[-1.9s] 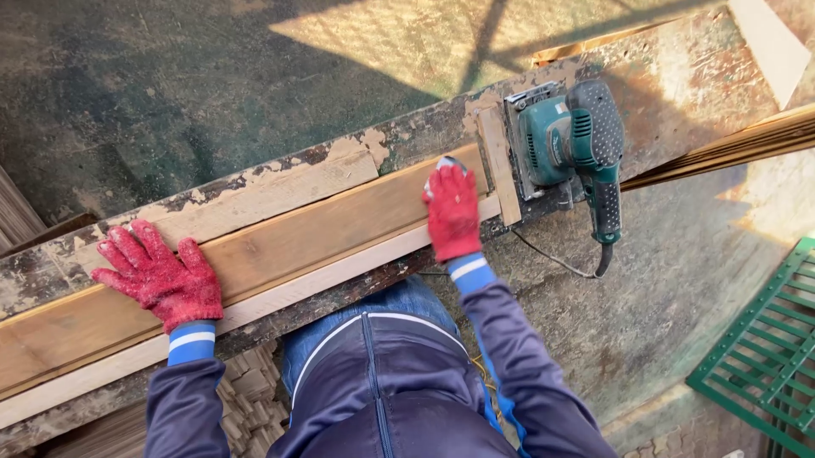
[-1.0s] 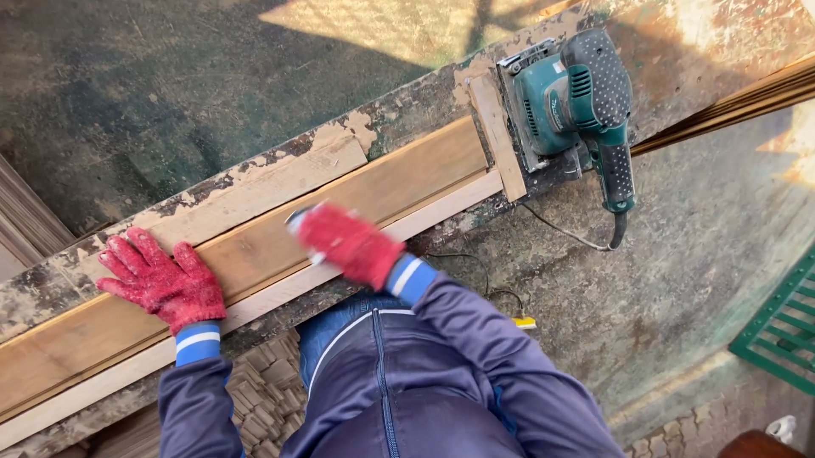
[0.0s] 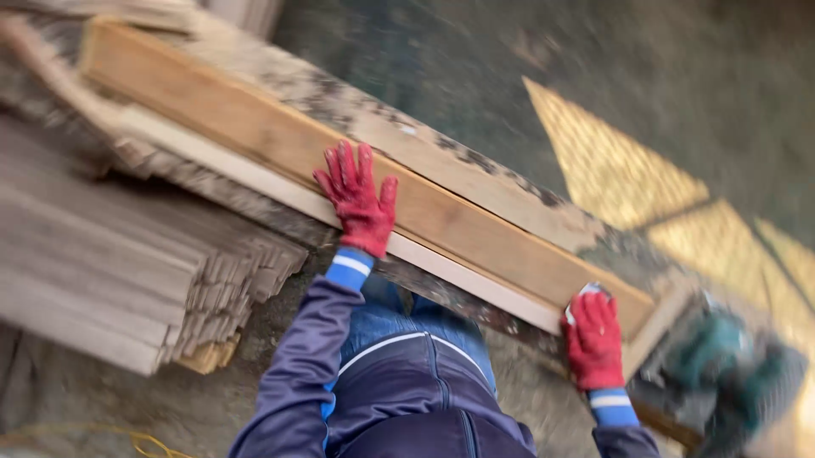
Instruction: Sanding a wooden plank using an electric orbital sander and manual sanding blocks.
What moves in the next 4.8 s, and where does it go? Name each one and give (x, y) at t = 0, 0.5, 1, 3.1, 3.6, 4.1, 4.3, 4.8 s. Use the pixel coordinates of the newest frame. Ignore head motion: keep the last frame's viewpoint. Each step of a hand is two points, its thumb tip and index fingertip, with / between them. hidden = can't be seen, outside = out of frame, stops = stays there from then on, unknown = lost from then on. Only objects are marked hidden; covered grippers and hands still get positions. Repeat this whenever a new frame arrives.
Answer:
folded blue-grey sandpaper: (587, 302) (302, 163) (88, 30) (148, 64) (154, 84) (285, 159) (304, 160) (146, 69)
left hand: (398, 176)/(367, 145) (155, 162)/(118, 144) (110, 65)/(85, 62) unknown
right hand: (563, 323)/(571, 298) (294, 215)/(291, 169) (96, 95)/(76, 38) (136, 112)/(113, 60) (170, 124)/(136, 86) (286, 184)/(266, 153) (303, 188)/(287, 156) (165, 102)/(124, 64)

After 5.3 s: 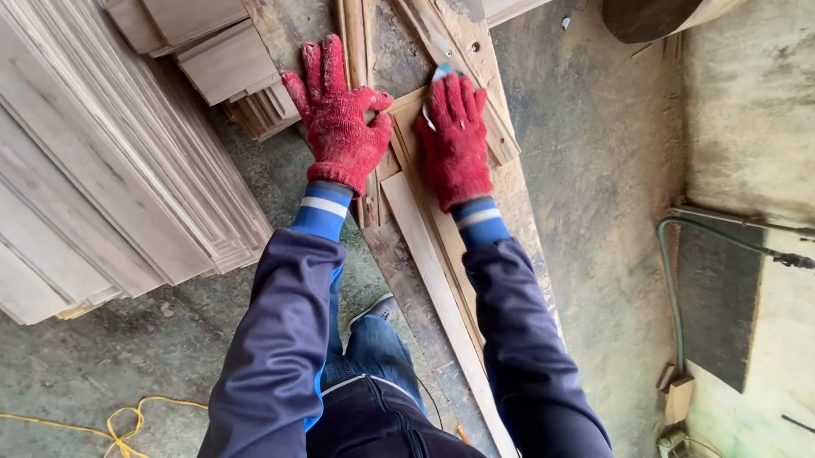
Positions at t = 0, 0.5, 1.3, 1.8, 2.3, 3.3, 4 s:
folded blue-grey sandpaper: (442, 87) (398, 100) (491, 328) (473, 286) (433, 185) (438, 226) (419, 87)
right hand: (420, 130)/(433, 88) (385, 148)/(390, 109) (473, 340)/(482, 318) (456, 302)/(465, 280) (410, 203)/(416, 183) (422, 251)/(428, 223) (394, 128)/(417, 86)

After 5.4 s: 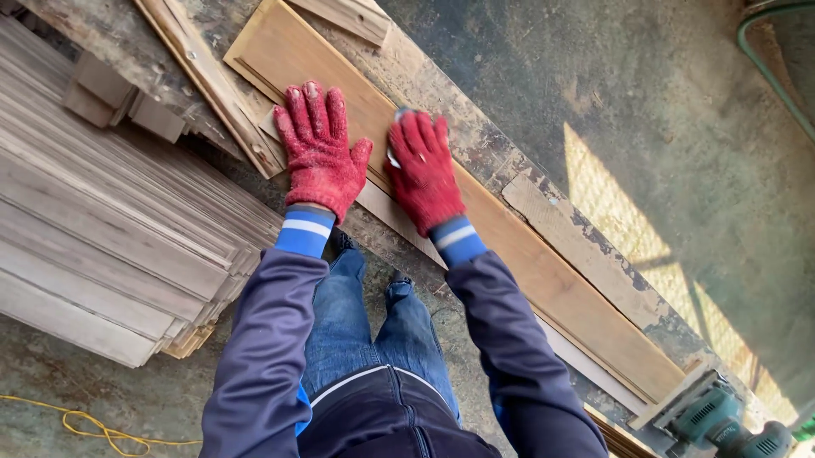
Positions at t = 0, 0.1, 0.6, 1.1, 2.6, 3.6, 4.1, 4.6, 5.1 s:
folded blue-grey sandpaper: (401, 130) (406, 141) (482, 231) (509, 276) (492, 248) (400, 162) (403, 170) (524, 257) (474, 206)
left hand: (370, 141)/(332, 94) (372, 144)/(333, 96) (386, 162)/(334, 96) (388, 163)/(336, 95) (384, 154)/(336, 89) (377, 153)/(335, 96) (360, 149)/(340, 100) (373, 142)/(335, 87) (475, 183)/(466, 135)
right hand: (388, 168)/(394, 133) (391, 178)/(398, 143) (458, 249)/(468, 221) (484, 292)/(492, 264) (478, 271)/(483, 240) (387, 189)/(390, 164) (385, 192)/(388, 166) (507, 281)/(517, 250) (451, 237)/(468, 206)

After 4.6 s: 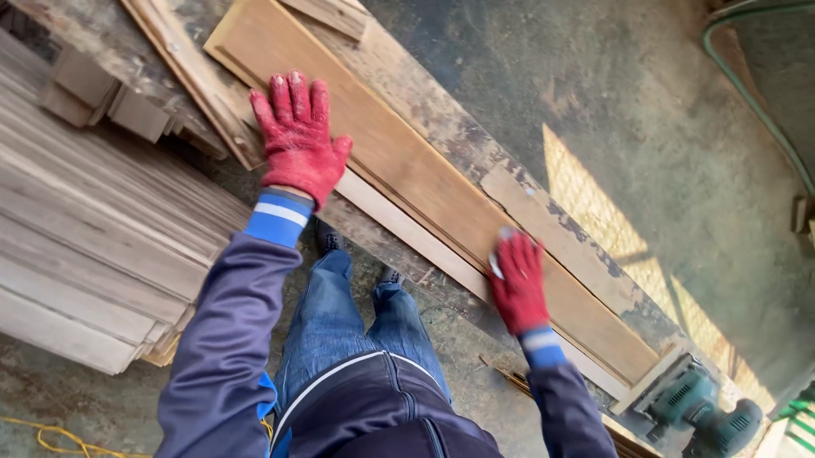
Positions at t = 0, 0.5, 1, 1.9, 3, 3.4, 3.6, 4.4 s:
folded blue-grey sandpaper: (504, 247) (455, 198) (568, 274) (461, 196) (520, 269) (498, 240) (520, 264) (574, 323)
left hand: (355, 137)/(316, 83) (454, 175)/(444, 129) (456, 173)/(446, 128) (455, 169)/(447, 124) (452, 168)/(443, 123) (451, 166)/(443, 126) (449, 165)/(441, 125) (477, 223)/(435, 181)
right hand: (489, 271)/(497, 240) (434, 229)/(449, 198) (539, 267)/(564, 257) (454, 230)/(459, 199) (506, 291)/(510, 261) (483, 263)/(489, 236) (503, 283)/(509, 259) (561, 338)/(562, 316)

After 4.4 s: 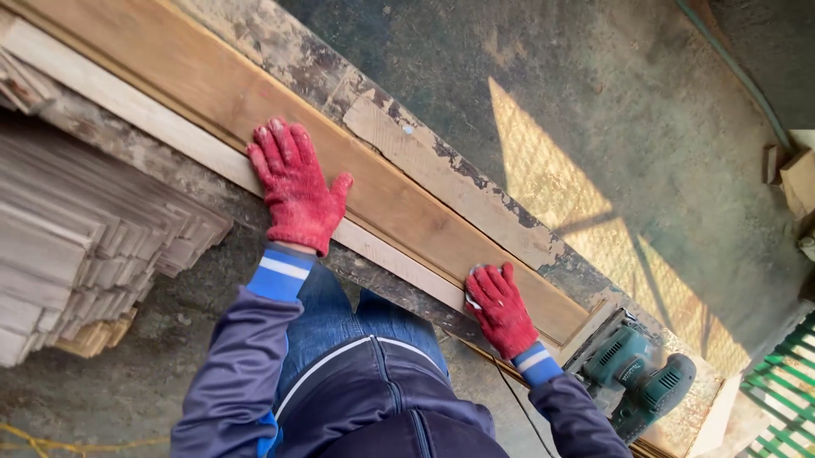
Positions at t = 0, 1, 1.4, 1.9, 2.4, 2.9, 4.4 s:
folded blue-grey sandpaper: (478, 282) (373, 182) (453, 263) (444, 237) (395, 175) (557, 308) (464, 266)
left hand: (349, 172)/(290, 123) (346, 186)/(299, 134) (352, 187)/(304, 133) (352, 189)/(305, 131) (356, 186)/(310, 126) (409, 222)/(376, 172) (406, 220)/(367, 166)
right hand: (463, 300)/(465, 275) (364, 210)/(363, 179) (431, 278)/(434, 253) (431, 263)/(434, 235) (378, 210)/(387, 178) (526, 307)/(554, 297) (448, 289)/(462, 262)

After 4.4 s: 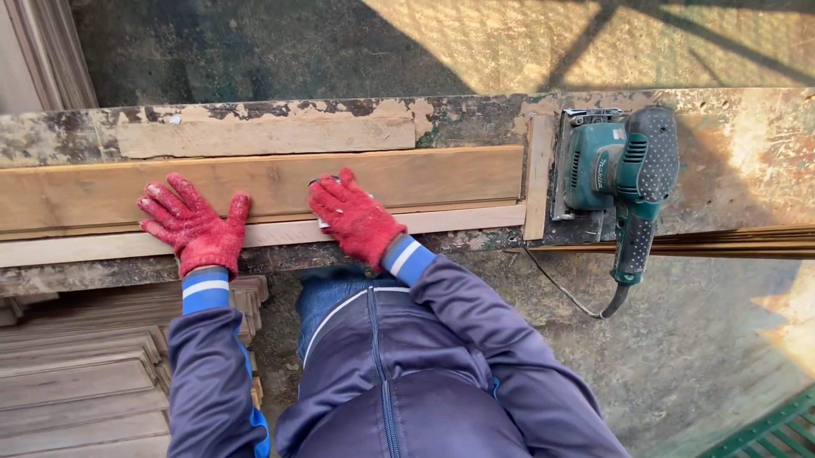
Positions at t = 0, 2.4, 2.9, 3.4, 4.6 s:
folded blue-grey sandpaper: (327, 196) (274, 234) (164, 246) (115, 284) outside
long tan grooved wooden plank: (261, 188) (187, 228) (218, 217) (218, 217) (85, 241)
right hand: (333, 225)/(316, 195) (301, 217)/(286, 210) (162, 263)/(173, 249) (76, 316)/(96, 278) outside

